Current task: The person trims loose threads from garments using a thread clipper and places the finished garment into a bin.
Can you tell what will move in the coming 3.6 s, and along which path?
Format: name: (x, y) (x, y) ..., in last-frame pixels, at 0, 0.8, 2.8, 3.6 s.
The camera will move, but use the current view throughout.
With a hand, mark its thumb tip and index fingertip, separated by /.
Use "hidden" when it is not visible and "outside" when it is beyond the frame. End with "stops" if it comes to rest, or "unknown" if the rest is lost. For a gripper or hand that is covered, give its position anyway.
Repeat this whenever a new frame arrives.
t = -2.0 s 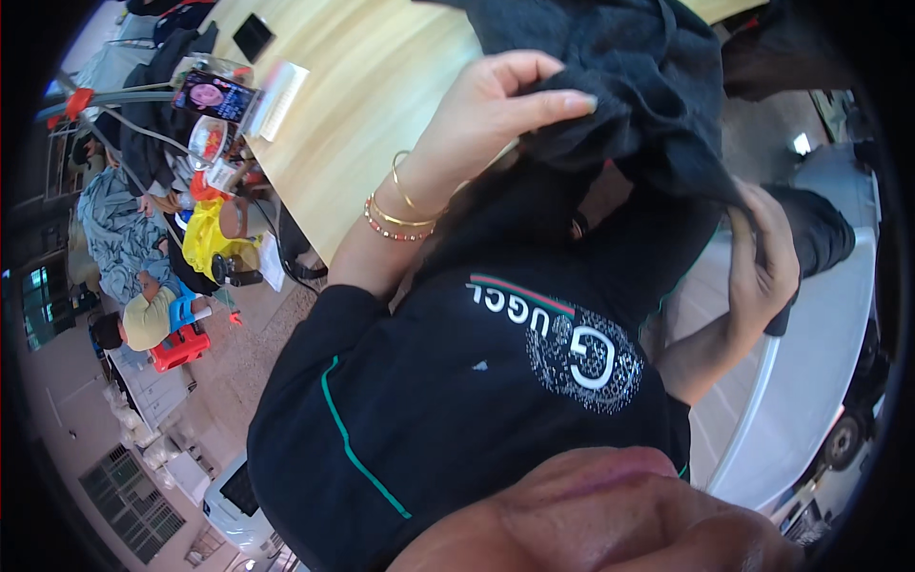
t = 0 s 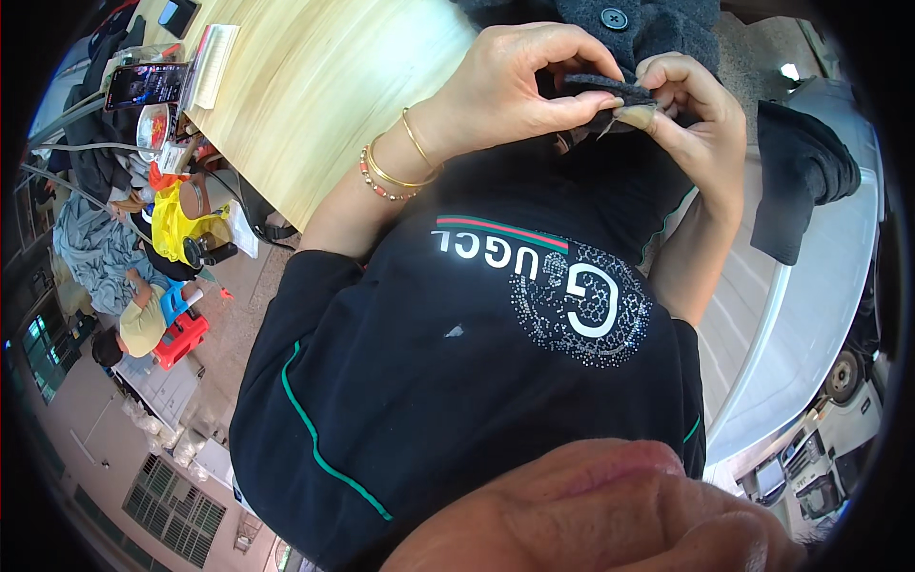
dark grey buttoned knit cardigan: (629, 50) (653, 14) outside outside
left hand: (596, 102)/(610, 74) (640, 5)/outside outside (645, 59)/(665, 50)
right hand: (638, 111)/(638, 79) (631, 120)/(624, 94) (818, 166)/(834, 162) (755, 60)/(726, 18)

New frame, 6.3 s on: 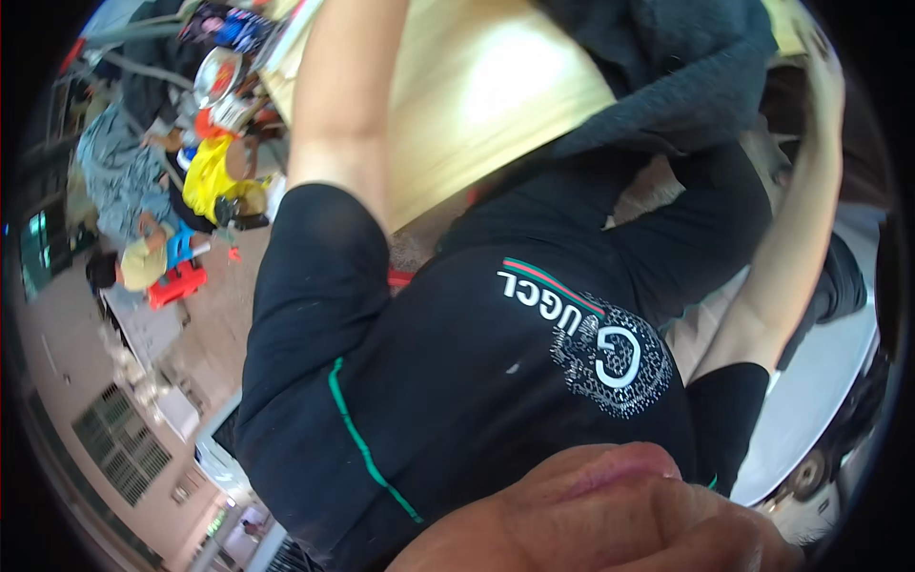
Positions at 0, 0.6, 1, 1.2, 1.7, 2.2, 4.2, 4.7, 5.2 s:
dark grey buttoned knit cardigan: (672, 69) (674, 92) (640, 6) (663, 21) (700, 117) (682, 119) (652, 151) (647, 203) (641, 190)

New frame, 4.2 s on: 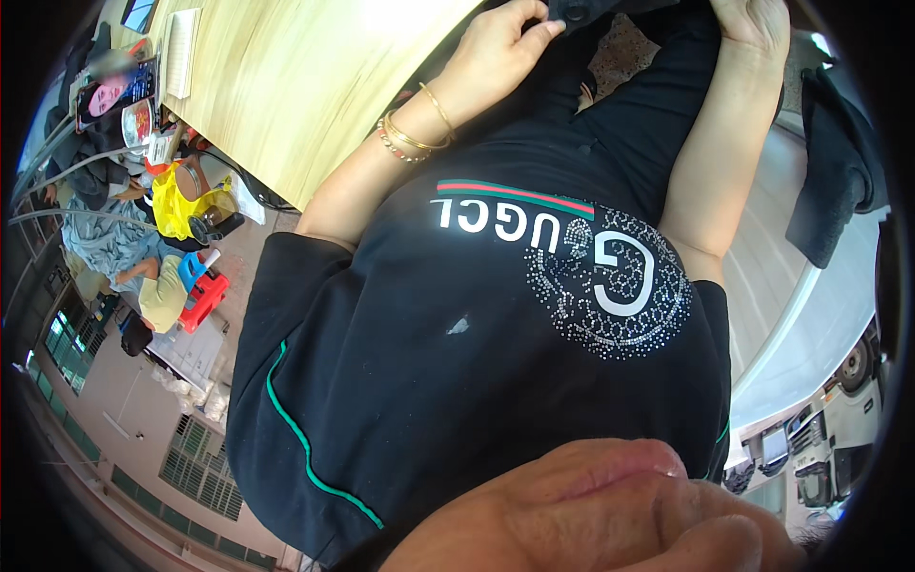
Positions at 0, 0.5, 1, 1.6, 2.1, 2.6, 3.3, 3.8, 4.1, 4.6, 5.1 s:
dark grey buttoned knit cardigan: (600, 9) (605, 69) (599, 57) outside outside outside outside outside outside outside (649, 19)
left hand: (554, 27)/(541, 21) (558, 13)/(581, 29) (558, 13)/(583, 30) (626, 100)/(608, 93) unknown

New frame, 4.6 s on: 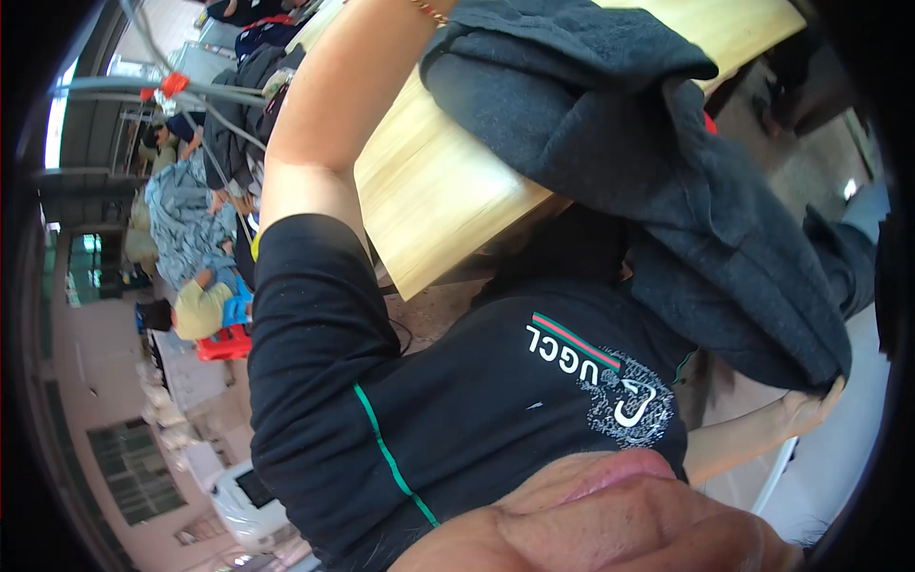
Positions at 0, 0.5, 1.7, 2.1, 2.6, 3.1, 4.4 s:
dark grey buttoned knit cardigan: (658, 179) (679, 205) (590, 126) (591, 126) (590, 124) (597, 123) (681, 158)
left hand: outside (579, 74)/(597, 48) (708, 223)/(701, 217) (703, 236)/(697, 209) (693, 240)/(701, 210) (692, 239)/(696, 218) (578, 99)/(583, 100)
right hand: (838, 376)/(839, 359) (831, 401)/(834, 383) (717, 253)/(708, 231) (725, 244)/(721, 225) (720, 247)/(723, 216) (723, 246)/(733, 228) (767, 315)/(771, 297)

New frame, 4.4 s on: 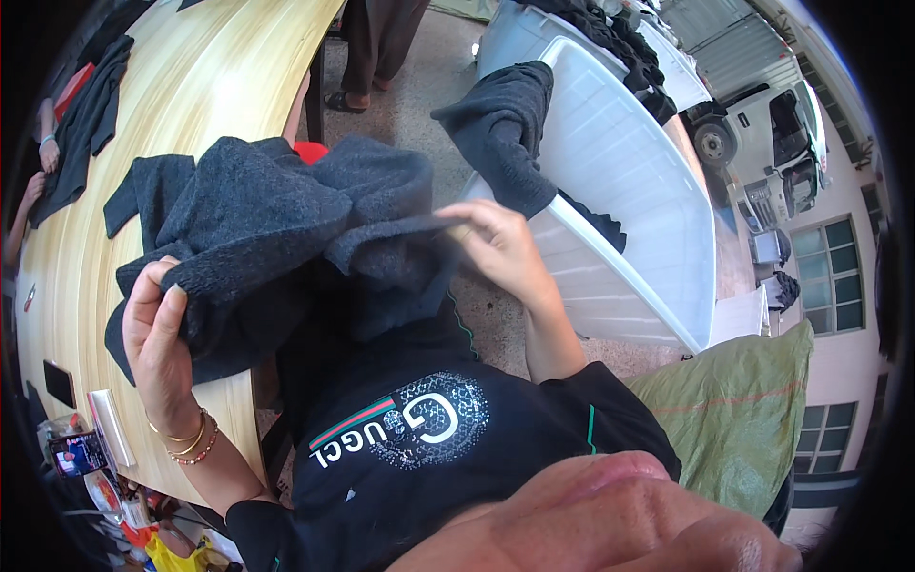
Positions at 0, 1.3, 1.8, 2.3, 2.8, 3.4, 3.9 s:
dark grey buttoned knit cardigan: (272, 236) (258, 235) (239, 286) (221, 284) (216, 285) (215, 279) (268, 258)
left hand: (174, 288)/(179, 281) (337, 290)/(325, 273) (361, 286)/(344, 257) (364, 295)/(354, 272) (360, 278)/(351, 270) (325, 159)/(317, 168) (197, 208)/(185, 208)
right hand: (455, 230)/(444, 217) (365, 286)/(355, 278) (394, 264)/(376, 255) (393, 271)/(386, 234) (391, 262)/(387, 241) (376, 254)/(377, 226) (313, 239)/(305, 191)

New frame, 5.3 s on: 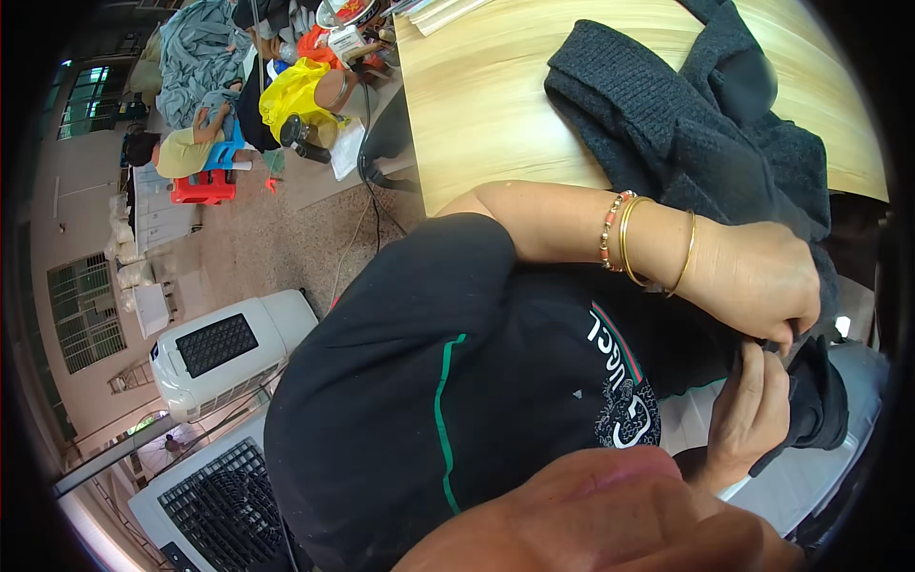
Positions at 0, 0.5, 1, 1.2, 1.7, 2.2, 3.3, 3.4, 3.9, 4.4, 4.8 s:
dark grey buttoned knit cardigan: (715, 157) (717, 151) (714, 151) (715, 151) (713, 154) (711, 152) (711, 157) (711, 156) (723, 155) (738, 180) (748, 188)
left hand: (776, 349)/(784, 328) (775, 331)/(782, 318) (762, 312)/(771, 298) (759, 318)/(772, 301) (750, 319)/(770, 303) (746, 312)/(767, 302) (769, 313)/(767, 300) (774, 307)/(771, 292) (732, 260)/(740, 253) (734, 201)/(724, 184) (729, 236)/(729, 227)
right hand: (752, 352)/(757, 339) (771, 347)/(788, 339) (756, 341)/(770, 329) (757, 339)/(772, 325) (765, 331)/(792, 306) (762, 323)/(786, 289) (777, 320)/(794, 320) (778, 321)/(794, 323) (784, 334)/(810, 313) (733, 374)/(741, 366) (782, 404)/(800, 395)

